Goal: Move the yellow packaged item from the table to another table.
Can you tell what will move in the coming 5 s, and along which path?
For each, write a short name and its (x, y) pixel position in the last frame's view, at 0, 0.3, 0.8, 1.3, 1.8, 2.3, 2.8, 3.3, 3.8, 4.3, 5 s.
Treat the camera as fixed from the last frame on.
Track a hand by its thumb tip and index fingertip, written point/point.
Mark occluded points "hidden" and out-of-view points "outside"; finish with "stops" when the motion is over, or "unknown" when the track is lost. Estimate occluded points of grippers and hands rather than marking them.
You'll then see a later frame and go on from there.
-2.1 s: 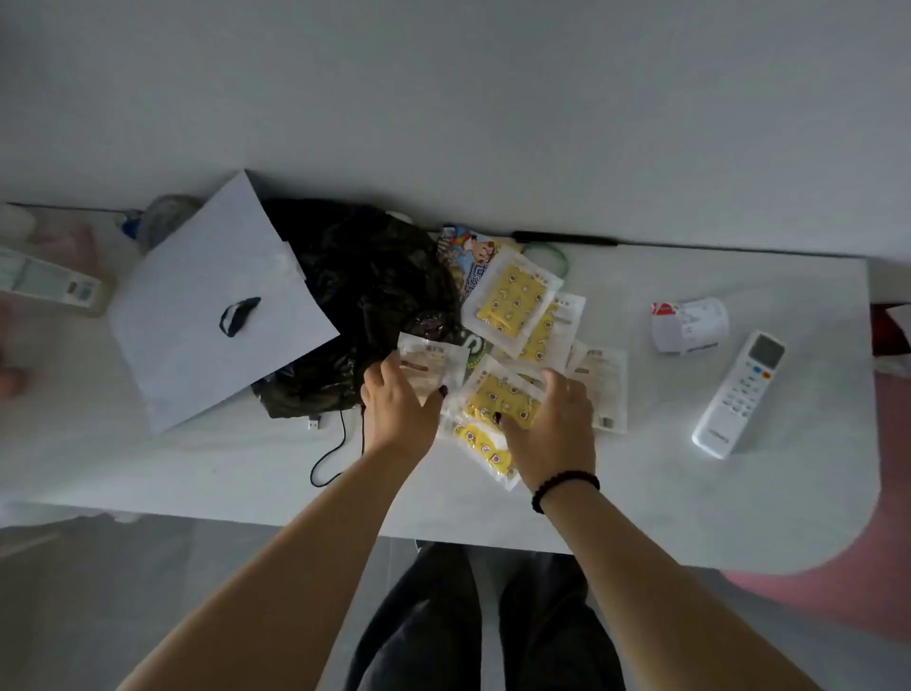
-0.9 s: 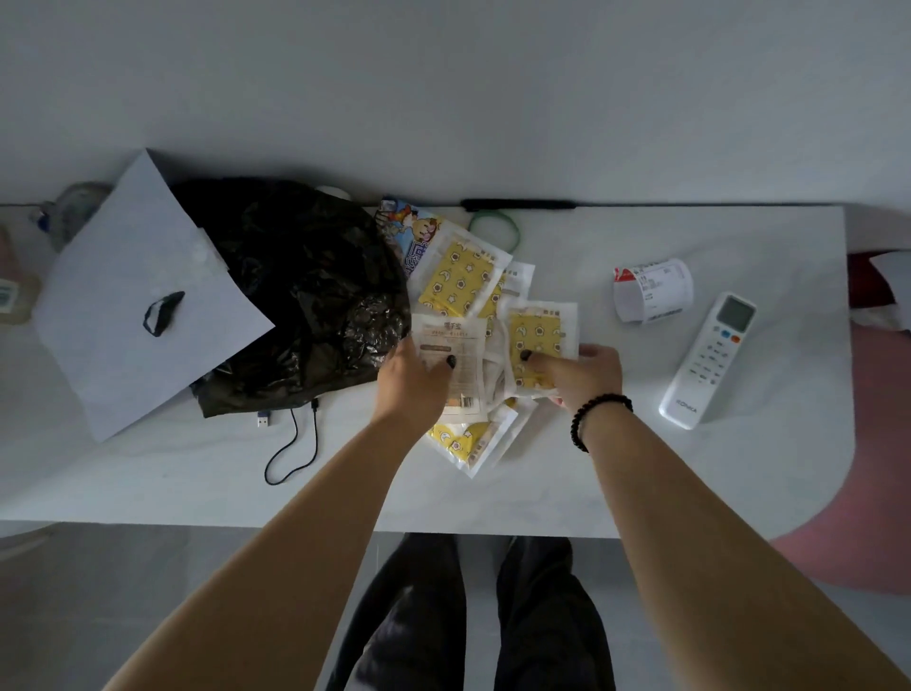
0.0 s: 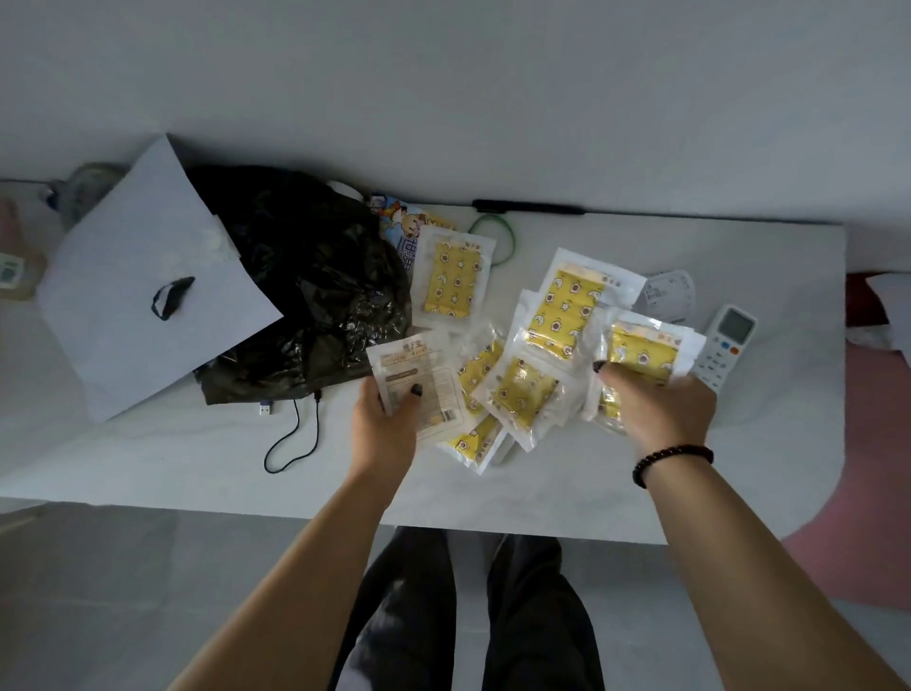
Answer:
stack of yellow packets: (638, 363) (633, 371) (516, 365) (432, 401) (325, 396) (354, 413) (398, 418) (333, 462) (92, 641) outside outside
left hand: (413, 390)/(409, 376) (428, 368)/(430, 355) (431, 363)/(438, 369) (448, 413)/(429, 384) (340, 397)/(331, 373) (365, 420)/(358, 398) (388, 429)/(390, 405) (286, 483)/(291, 453) (44, 681)/(67, 644) outside outside
right hand: (605, 362)/(617, 369) (594, 380)/(604, 372) (525, 372)/(537, 361) (464, 382)/(466, 380) (488, 387)/(520, 423) (487, 390)/(503, 418) (435, 399)/(449, 365) (354, 458)/(350, 401) (110, 627)/(84, 584) outside outside

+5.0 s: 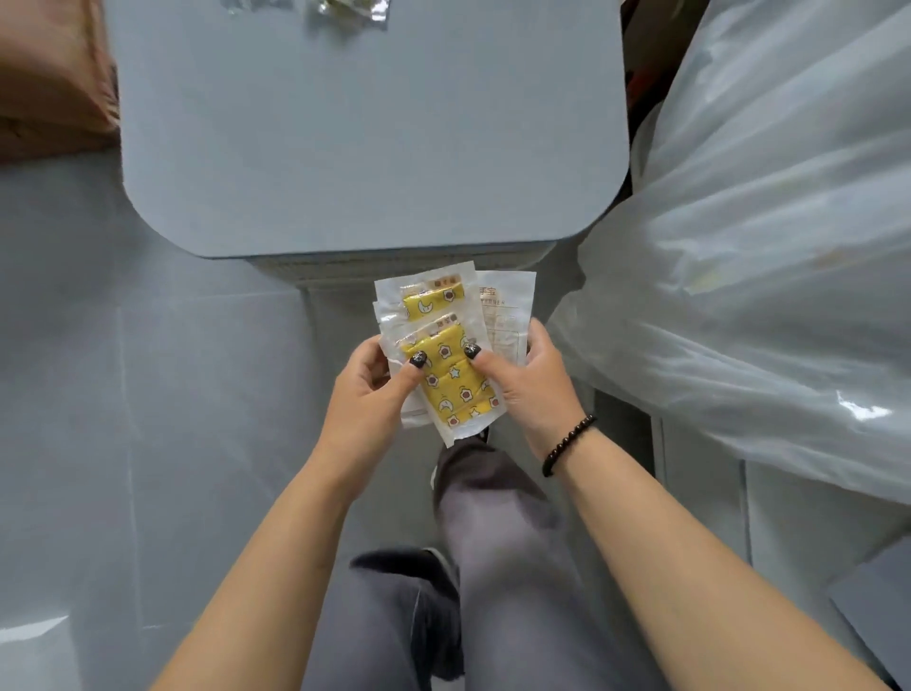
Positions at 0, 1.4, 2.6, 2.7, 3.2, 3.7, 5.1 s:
stack of yellow packets: (453, 356) outside outside outside outside hidden hidden
left hand: (421, 357)/(421, 334) outside outside outside (735, 188)/(753, 190) (883, 605)/outside outside
right hand: (469, 351)/(485, 319) outside outside outside (739, 295)/(795, 267) outside outside

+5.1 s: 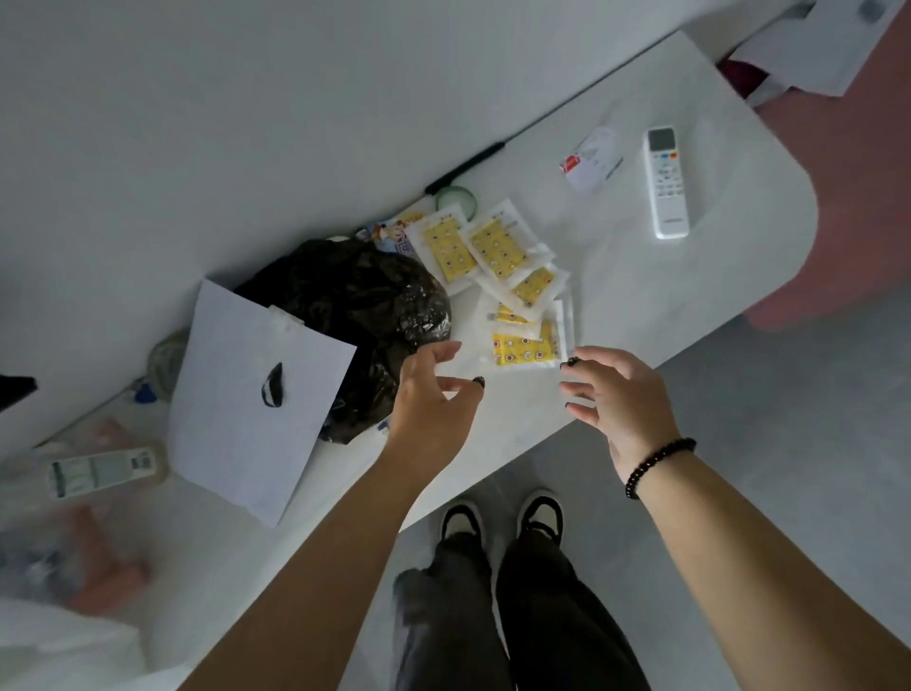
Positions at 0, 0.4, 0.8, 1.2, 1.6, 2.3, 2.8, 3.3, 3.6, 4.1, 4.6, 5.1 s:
bunch of yellow packets: (524, 306) (524, 306) (524, 306) (539, 304) (532, 301) (528, 300) (574, 287) (580, 295) (591, 300) (589, 291) (615, 288) (637, 288)
yellow patterned packet: (447, 249) (447, 249) (447, 249) (447, 249) (447, 249) (464, 249) (460, 252) (482, 262) (492, 258) (551, 233) stops
left hand: (478, 377)/(467, 344) (520, 332)/(499, 281) (520, 317)/(518, 267) (515, 334)/(517, 283) (510, 345)/(521, 294) (465, 247)/(436, 221) (458, 245)/(432, 226) (483, 279)/(458, 224) (496, 260)/(471, 230) (538, 200)/(558, 206) (546, 215)/(539, 206) (547, 230)/(546, 217)
right hand: (572, 363)/(572, 351) (582, 305)/(603, 313) (570, 294)/(590, 293) (540, 282)/(571, 299) (537, 269)/(543, 286) (542, 269)/(551, 278) (587, 258)/(584, 255) (593, 262)/(590, 261) (605, 264)/(597, 270) (605, 243)/(597, 250) (613, 254)/(617, 237) (620, 235)/(624, 227)

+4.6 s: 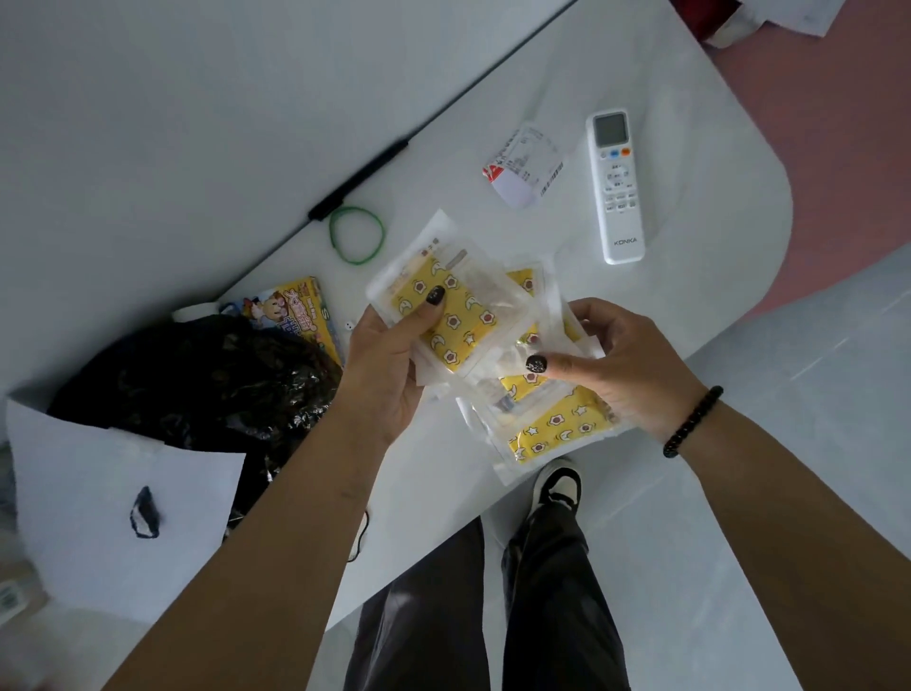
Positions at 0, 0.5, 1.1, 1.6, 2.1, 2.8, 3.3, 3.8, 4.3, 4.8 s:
bunch of yellow packets: (541, 385) (566, 406) (515, 462) outside outside outside outside outside outside outside
yellow patterned packet: (448, 313) (441, 344) (365, 526) outside outside outside outside outside outside outside
left hand: (440, 303)/(434, 274) (436, 349)/(438, 315) (358, 556)/(350, 493) outside outside outside outside outside outside outside
right hand: (531, 369)/(538, 331) (536, 366)/(543, 337) (463, 469)/(451, 444) outside outside outside outside outside outside outside

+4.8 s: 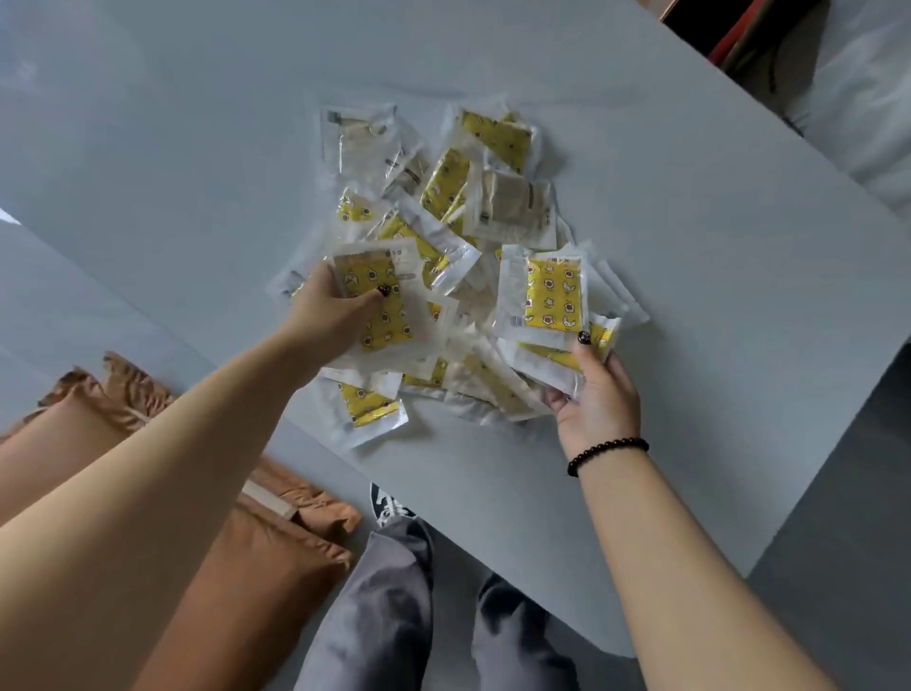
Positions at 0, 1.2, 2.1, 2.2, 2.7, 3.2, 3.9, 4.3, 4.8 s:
bunch of yellow packets: (555, 316) (533, 315) stops
yellow patterned packet: (379, 299) (396, 258) stops
left hand: (382, 288)/(365, 274) (363, 254)/(390, 237) (268, 314)/(291, 278) (271, 324)/(295, 286) (275, 327)/(305, 286) (284, 333)/(312, 294) (265, 359)/(299, 304) (255, 384)/(281, 344) (259, 383)/(286, 340)
right hand: (569, 343)/(570, 332) (537, 343)/(575, 319) (362, 397)/(390, 360) (361, 403)/(392, 368) (358, 397)/(395, 363) (363, 388)/(396, 357) (356, 409)/(391, 366) (295, 435)/(330, 388) (324, 419)/(332, 375)

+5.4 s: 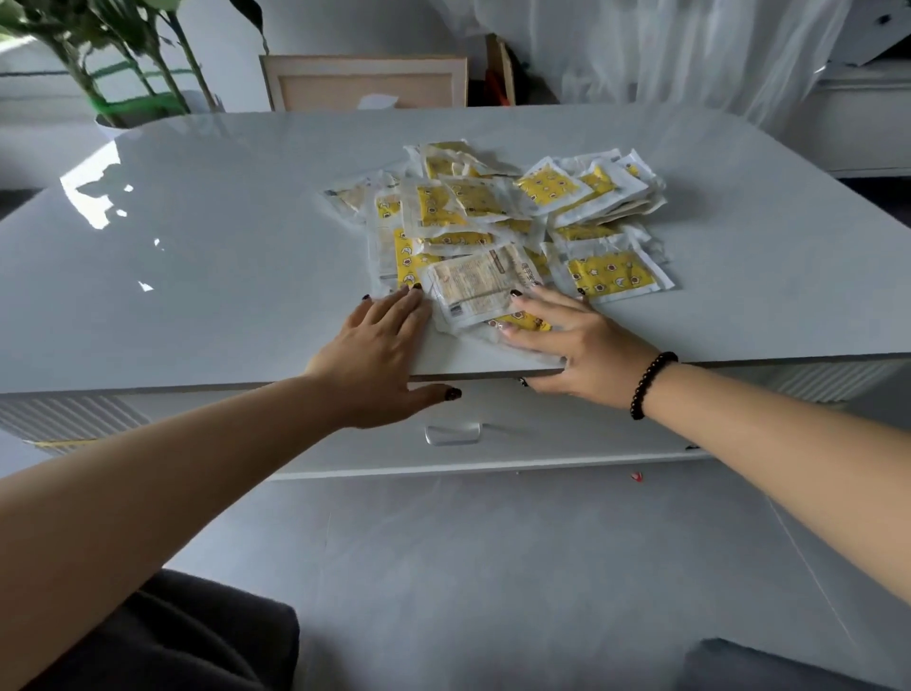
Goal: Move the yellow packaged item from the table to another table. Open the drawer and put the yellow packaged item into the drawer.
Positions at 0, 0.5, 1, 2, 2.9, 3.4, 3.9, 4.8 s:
white drawer with metal handle: (454, 429) (454, 429) (457, 443) (447, 615) stops
yellow packet with printed back: (481, 281) (481, 281) (481, 281) (481, 281) (481, 281) (469, 314) (449, 329) (393, 292)
yellow patterned packet: (521, 323) (521, 323) (521, 323) (521, 323) (535, 336) (469, 370) (484, 378) (481, 316)
left hand: (458, 389)/(427, 295) (455, 378)/(428, 298) (403, 435)/(426, 405) (380, 536)/(392, 524) (382, 432)/(398, 410) (403, 388)/(420, 327) (407, 412)/(423, 377) (338, 267)/(358, 251)
right hand: (533, 388)/(505, 328) (485, 450)/(478, 406) (460, 495)/(443, 437) (494, 523)/(484, 523) (526, 368)/(544, 309) (485, 410)/(471, 376) (502, 368)/(501, 386) (512, 327)/(517, 298)

